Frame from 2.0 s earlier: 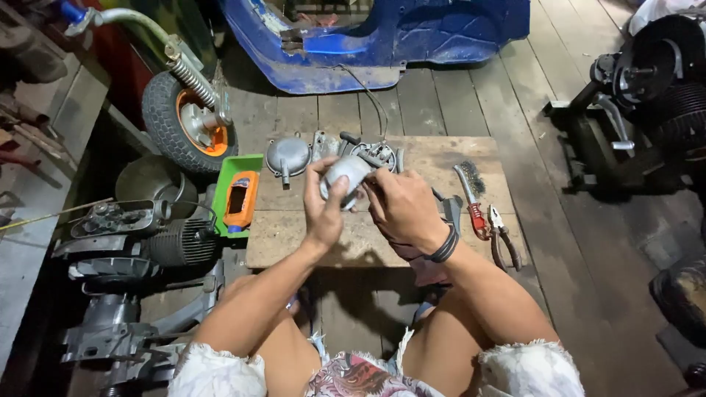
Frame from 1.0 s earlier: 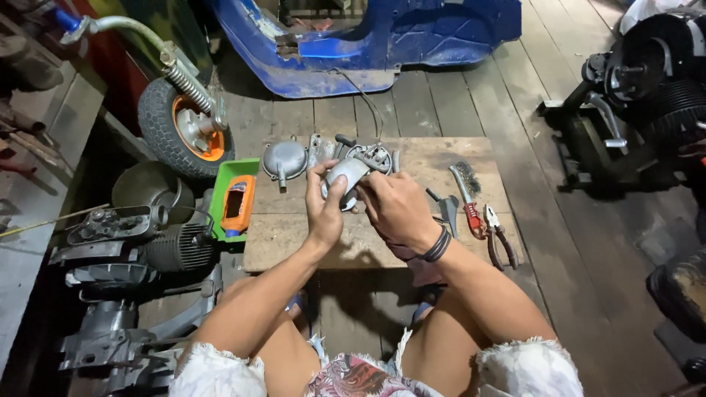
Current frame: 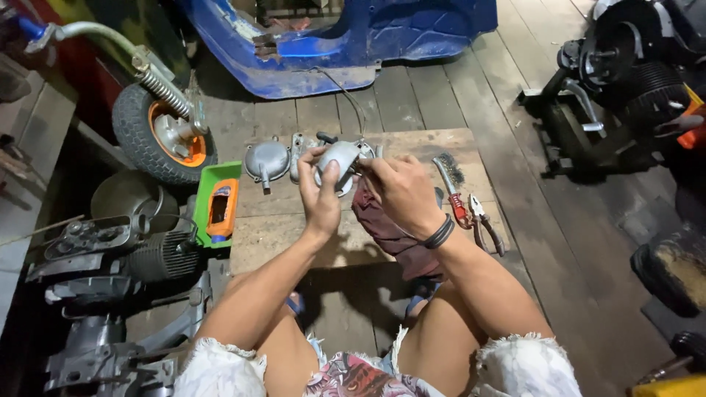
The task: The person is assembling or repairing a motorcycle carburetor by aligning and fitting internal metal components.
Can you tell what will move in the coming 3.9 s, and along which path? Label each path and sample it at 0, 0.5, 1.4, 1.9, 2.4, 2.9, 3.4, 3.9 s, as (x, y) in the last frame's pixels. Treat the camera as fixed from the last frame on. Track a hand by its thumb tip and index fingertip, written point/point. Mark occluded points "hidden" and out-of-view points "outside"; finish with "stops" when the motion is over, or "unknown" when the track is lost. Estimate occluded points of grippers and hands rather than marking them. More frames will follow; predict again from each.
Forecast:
round gray metal housing with notched disc: (339, 164) (348, 158) (352, 156) (357, 163) (399, 151) (350, 174) (373, 191) (374, 195)
small thin metal tool: hidden hidden hidden (408, 133) (419, 121) (419, 149) (391, 190) (394, 192)
left hand: (333, 159)/(322, 145) (339, 150)/(330, 141) (338, 147)/(334, 135) (366, 172)/(348, 136) (417, 171)/(381, 117) (326, 152)/(349, 159) (367, 169)/(376, 166) (374, 176)/(381, 173)
right hand: (366, 173)/(362, 164) (362, 181)/(366, 174) (361, 180)/(364, 173) (420, 141)/(419, 137) (429, 123)/(430, 122) (428, 153)/(434, 143) (404, 195)/(402, 190) (406, 196)/(403, 191)

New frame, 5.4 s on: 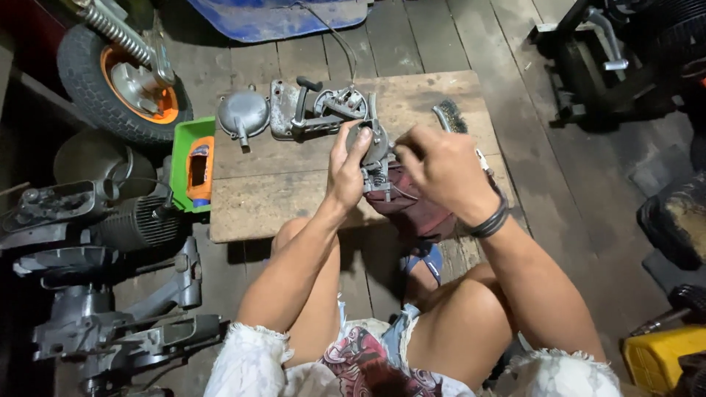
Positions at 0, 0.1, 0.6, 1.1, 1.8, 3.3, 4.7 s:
round gray metal housing with notched disc: (373, 154) (372, 155) (373, 152) (376, 155) (377, 137) (374, 160) (373, 154)
small thin metal tool: (392, 151) (392, 151) (393, 148) (396, 149) (437, 117) (385, 155) (379, 150)
left hand: (371, 133)/(377, 125) (367, 130)/(376, 124) (368, 131)/(375, 123) (373, 132)/(381, 124) (379, 145)/(370, 114) (356, 133)/(366, 123) (353, 126)/(363, 113)
right hand: (400, 152)/(405, 143) (396, 156)/(400, 149) (402, 153)/(405, 147) (405, 151)/(408, 146) (454, 122)/(450, 107) (396, 159)/(401, 163) (389, 160)/(400, 156)

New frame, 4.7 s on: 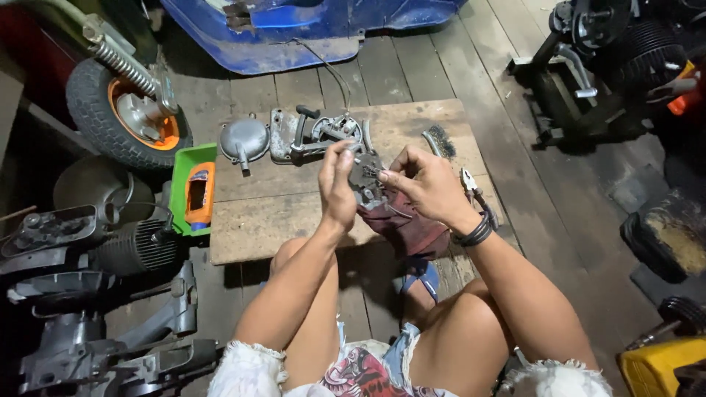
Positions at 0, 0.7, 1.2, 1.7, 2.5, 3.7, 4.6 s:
round gray metal housing with notched disc: (367, 176) (364, 180) (358, 176) (362, 177) (366, 177) (347, 168) (370, 185)
small thin metal tool: (373, 172) (367, 171) (369, 171) (368, 172) (370, 170) (402, 149) (390, 160)
left hand: (348, 151)/(357, 139) (348, 152)/(356, 144) (336, 153)/(345, 143) (346, 153)/(356, 143) (349, 154)/(361, 147) (316, 143)/(335, 137) (351, 159)/(365, 149)
right hand: (383, 181)/(393, 177) (375, 178)/(386, 175) (381, 177)/(390, 174) (380, 179)/(390, 177) (379, 178)/(388, 175) (415, 156)/(418, 143) (406, 161)/(408, 161)

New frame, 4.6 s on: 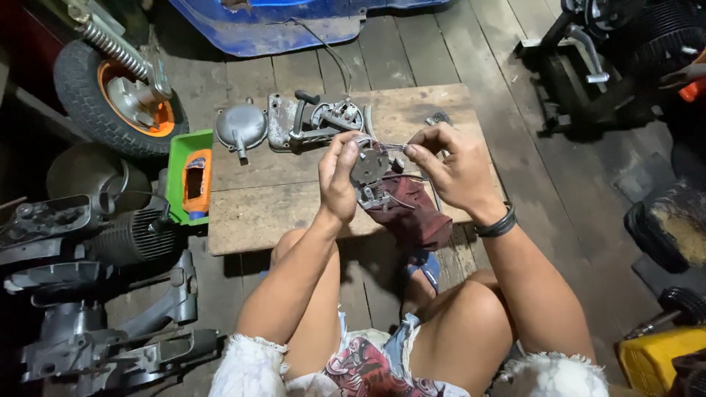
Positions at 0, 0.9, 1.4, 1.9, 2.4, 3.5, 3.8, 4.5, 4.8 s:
round gray metal housing with notched disc: (372, 173) (371, 174) (371, 173) (371, 181) (369, 200) (362, 207) (367, 183) (344, 218) (342, 226)
small thin metal tool: (393, 147) (389, 157) (398, 145) (409, 135) (417, 147) (414, 140) (412, 177) (397, 174) (392, 176)
left hand: (353, 146)/(367, 135) (354, 149)/(368, 137) (349, 146)/(369, 137) (351, 147)/(378, 145) (353, 165)/(394, 165) (342, 183)/(384, 184) (349, 178)/(356, 143) (360, 270)/(328, 217) (371, 272)/(322, 238)
right hand: (409, 148)/(412, 148) (406, 155)/(411, 154) (415, 146)/(419, 146) (427, 141)/(431, 134) (439, 144)/(437, 139) (435, 144)/(435, 136) (441, 175)/(432, 173) (393, 227)/(367, 232) (392, 239)/(369, 244)

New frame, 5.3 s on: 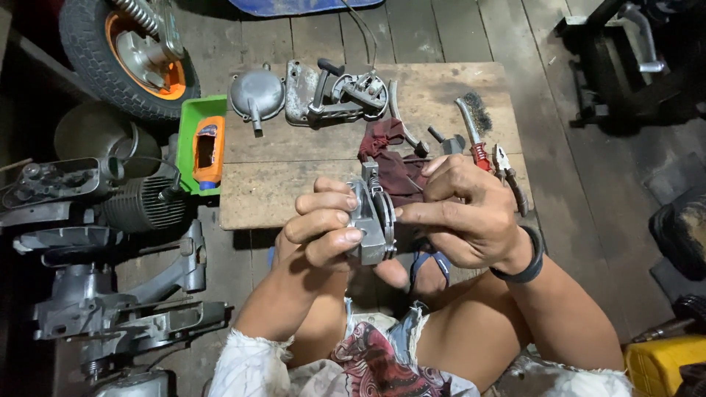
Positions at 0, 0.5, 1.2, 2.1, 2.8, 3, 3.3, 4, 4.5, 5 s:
round gray metal housing with notched disc: (372, 218) (365, 212) (377, 210) (372, 170) (377, 171) stops
small thin metal tool: (415, 183) (415, 202) (402, 216) (436, 162) (389, 178) (390, 174) (389, 175) (395, 167) (399, 161) hidden
left hand: (408, 263)/(356, 239) (376, 262)/(346, 217) (401, 269)/(359, 217) (326, 169)/(350, 129) (349, 141)/(360, 125) (349, 140)/(359, 126) (353, 139)/(361, 126) stops
right hand: (424, 219)/(402, 220) (404, 209)/(422, 195) (409, 217)/(408, 214) (444, 163)/(439, 143) (396, 179)/(396, 171) (397, 175)/(397, 169) (397, 175)/(396, 173) (395, 177)/(395, 174) (406, 165)/(405, 158) (397, 170)/(401, 166)

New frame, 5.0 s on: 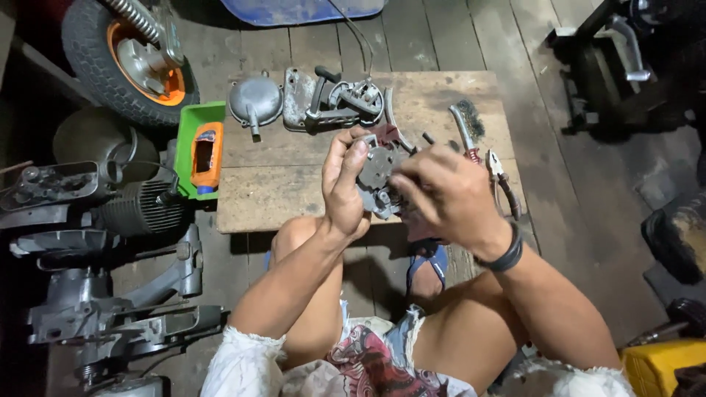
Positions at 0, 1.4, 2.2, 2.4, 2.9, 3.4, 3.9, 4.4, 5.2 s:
round gray metal housing with notched disc: (377, 173) (369, 189) (369, 183) (371, 182) (378, 182) (369, 170) (375, 164) stops
small thin metal tool: hidden hidden hidden (413, 163) (437, 150) (460, 138) (403, 160) (393, 169) (397, 161)
left hand: (354, 141)/(357, 134) (346, 155)/(360, 142) (345, 149)/(352, 138) (347, 148)/(355, 137) (357, 147)/(362, 140) (348, 136)/(357, 130) (354, 129)/(358, 125) stops
right hand: (395, 175)/(398, 171) (413, 197)/(399, 185) (411, 210)/(373, 191) (414, 202)/(379, 185) (438, 194)/(406, 177) (458, 140)/(455, 128) (418, 161)/(416, 153) (410, 170)/(406, 164) (412, 164)/(411, 156)

